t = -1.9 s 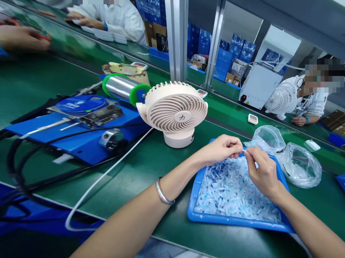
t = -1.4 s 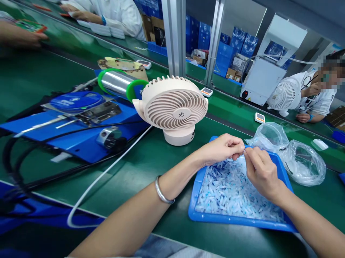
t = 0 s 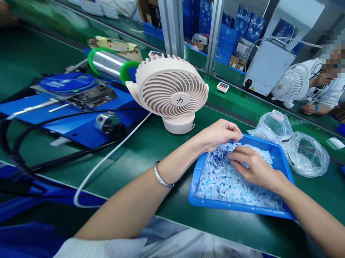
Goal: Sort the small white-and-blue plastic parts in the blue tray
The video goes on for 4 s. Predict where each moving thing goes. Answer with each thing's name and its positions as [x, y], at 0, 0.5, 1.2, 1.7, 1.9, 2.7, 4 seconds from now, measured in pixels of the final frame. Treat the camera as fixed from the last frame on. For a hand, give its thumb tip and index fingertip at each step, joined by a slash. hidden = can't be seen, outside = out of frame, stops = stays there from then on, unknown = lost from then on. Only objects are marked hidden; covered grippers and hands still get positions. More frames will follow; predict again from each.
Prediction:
small white-and-blue plastic part: [227, 156] [242, 143] [247, 142] [244, 143] [244, 143] [247, 141] [241, 134]
left hand: [240, 139]/[243, 140] [243, 139]/[243, 142] [247, 140]/[246, 146] [246, 143]/[238, 147] [246, 143]/[237, 148] [246, 142]/[241, 146] [239, 130]/[237, 131]
right hand: [233, 162]/[229, 164] [244, 147]/[241, 147] [250, 141]/[247, 143] [247, 146]/[244, 151] [246, 144]/[245, 150] [250, 145]/[246, 148] [238, 143]/[230, 140]

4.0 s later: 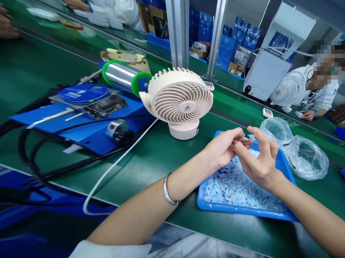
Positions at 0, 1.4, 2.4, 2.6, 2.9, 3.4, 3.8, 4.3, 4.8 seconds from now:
small white-and-blue plastic part: [245, 139] [234, 132] hidden hidden hidden hidden hidden hidden hidden
small white-and-blue plastic part: hidden hidden [264, 132] [246, 144] [259, 137] [268, 131] [257, 137] [255, 139] [253, 140]
left hand: [243, 135]/[241, 136] [232, 133]/[230, 131] [246, 130]/[248, 122] [246, 131]/[247, 121] [250, 142]/[251, 140] [251, 159]/[252, 163] [251, 151]/[256, 155] [254, 147]/[256, 149] [253, 144]/[253, 142]
right hand: [242, 147]/[234, 145] [230, 163]/[225, 171] [266, 136]/[261, 134] [254, 151]/[242, 151] [263, 143]/[255, 137] [268, 136]/[265, 136] [260, 140]/[254, 137] [257, 142]/[252, 140] [256, 141]/[252, 139]

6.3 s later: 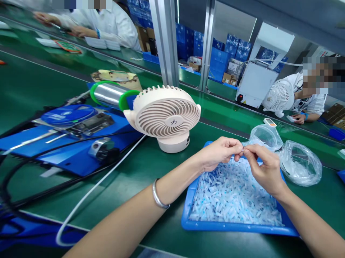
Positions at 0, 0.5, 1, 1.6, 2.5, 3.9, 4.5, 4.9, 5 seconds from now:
left hand: [246, 147]/[241, 156] [246, 144]/[239, 155] [245, 146]/[241, 156] [243, 145]/[235, 157] [232, 147]/[233, 147] [232, 161]/[232, 169] [233, 186]/[235, 192] [230, 182]/[232, 190] [235, 171]/[237, 179]
right hand: [246, 152]/[242, 156] [246, 152]/[241, 153] [247, 152]/[243, 159] [242, 152]/[239, 157] [235, 168]/[232, 170] [243, 173]/[238, 174] [244, 159]/[240, 162] [244, 158]/[238, 158] [244, 156]/[239, 157]

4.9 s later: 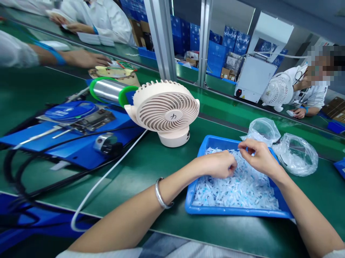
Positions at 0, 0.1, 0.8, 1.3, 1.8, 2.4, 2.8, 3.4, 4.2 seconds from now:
left hand: [230, 172]/[231, 180] [234, 162]/[236, 170] [239, 142]/[235, 148] [241, 142]/[237, 149] [242, 142]/[234, 151] [239, 135]/[235, 149] [240, 139]/[233, 149] [241, 137]/[234, 148] [245, 146]/[239, 154]

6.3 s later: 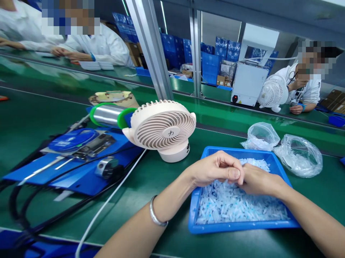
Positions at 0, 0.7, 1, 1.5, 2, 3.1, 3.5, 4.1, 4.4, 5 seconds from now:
left hand: [244, 177]/[240, 188] [219, 142]/[221, 137] [221, 141]/[222, 138] [220, 142]/[222, 136] [220, 143]/[222, 137] [240, 154]/[235, 161] [229, 151]/[227, 154] [232, 150]/[230, 154] [235, 151]/[234, 156] [238, 153]/[236, 159]
right hand: [239, 180]/[234, 185] [241, 164]/[238, 168] [231, 167]/[227, 169] [230, 167]/[228, 170] [236, 166]/[229, 168] [235, 159]/[233, 159] [240, 173]/[231, 176] [239, 158]/[232, 159] [240, 153]/[239, 154] [241, 152]/[238, 153]

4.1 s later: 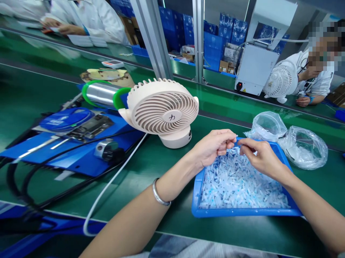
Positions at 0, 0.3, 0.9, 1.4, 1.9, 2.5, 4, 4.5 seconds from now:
left hand: [237, 138]/[235, 142] [240, 139]/[239, 145] [244, 141]/[241, 148] [243, 143]/[239, 148] [245, 145]/[240, 152] [247, 143]/[239, 154] [244, 138]/[235, 151] [227, 131]/[220, 133]
right hand: [243, 147]/[236, 148] [245, 143]/[244, 143] [247, 141]/[244, 142] [247, 143]/[243, 144] [246, 145]/[242, 146] [247, 147]/[242, 150] [242, 148]/[240, 151] [227, 162]/[222, 163]

